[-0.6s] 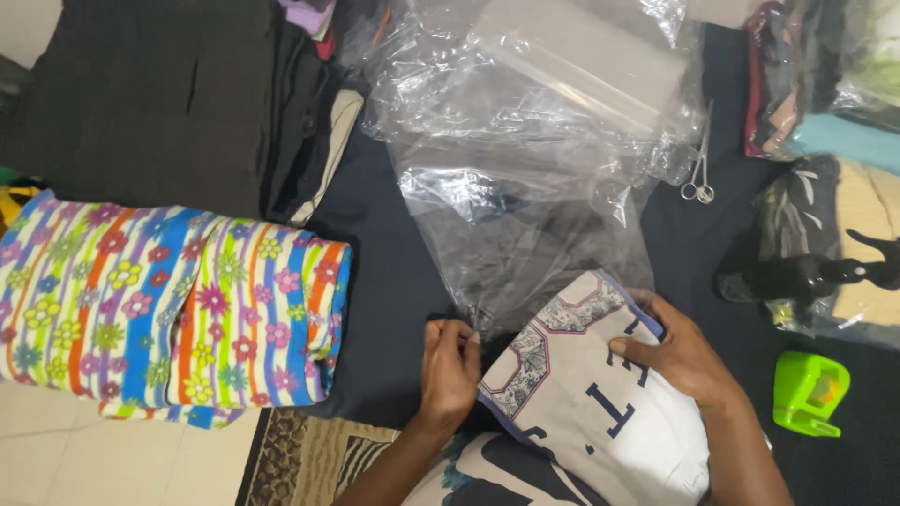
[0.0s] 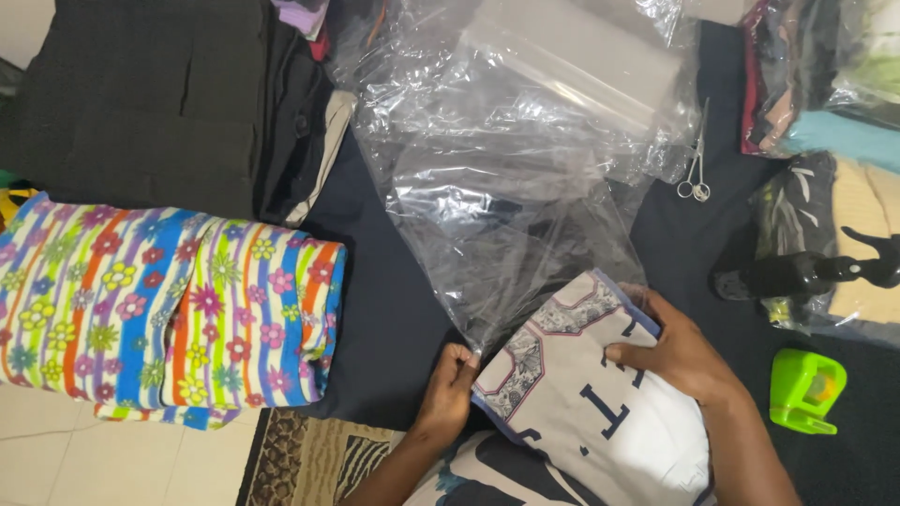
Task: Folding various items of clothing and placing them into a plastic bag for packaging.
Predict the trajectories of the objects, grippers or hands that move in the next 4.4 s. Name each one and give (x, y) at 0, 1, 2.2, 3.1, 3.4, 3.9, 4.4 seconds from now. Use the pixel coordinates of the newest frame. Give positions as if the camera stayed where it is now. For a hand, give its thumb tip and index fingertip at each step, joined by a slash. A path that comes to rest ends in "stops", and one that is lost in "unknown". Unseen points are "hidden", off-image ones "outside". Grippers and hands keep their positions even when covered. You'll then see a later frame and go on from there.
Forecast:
folded white jersey with navy lettering: (605, 391) (621, 358) (641, 358) stops
clear plastic bag: (506, 229) (520, 194) (506, 209) (508, 204) (501, 204) (504, 205) (504, 211)
left hand: (472, 361)/(477, 365) (490, 315)/(491, 318) (503, 342)/(502, 338) (505, 323)/(505, 327) (495, 312)/(491, 318) (495, 308)/(486, 305) (507, 339)/(508, 343)
right hand: (615, 359)/(620, 294) (652, 303)/(657, 263) (523, 347)/(527, 290) (523, 304)/(539, 275) (535, 296)/(544, 271) (541, 305)/(545, 268) (512, 311)/(524, 277)

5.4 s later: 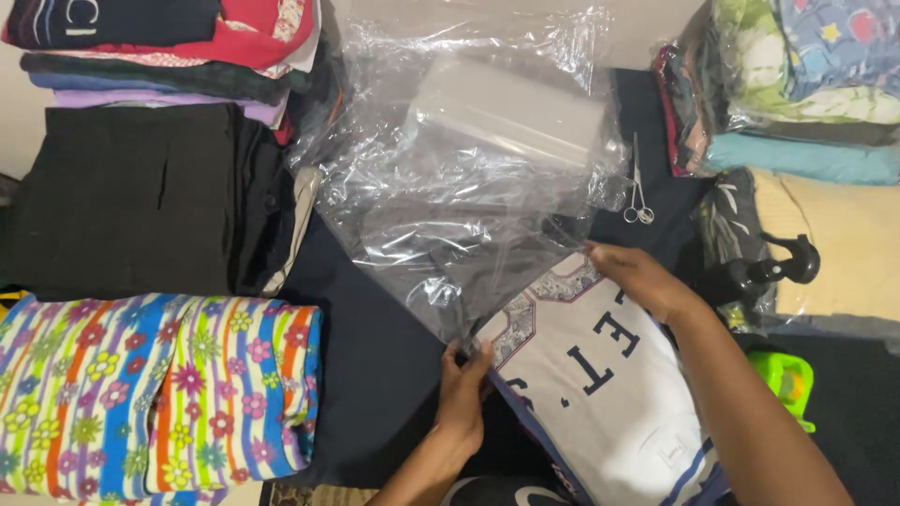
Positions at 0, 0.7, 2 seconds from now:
left hand: (486, 350)/(467, 339) (522, 362)/(486, 343) (525, 363)/(526, 355)
right hand: (599, 251)/(588, 251) (617, 288)/(597, 253) (605, 261)/(592, 253)

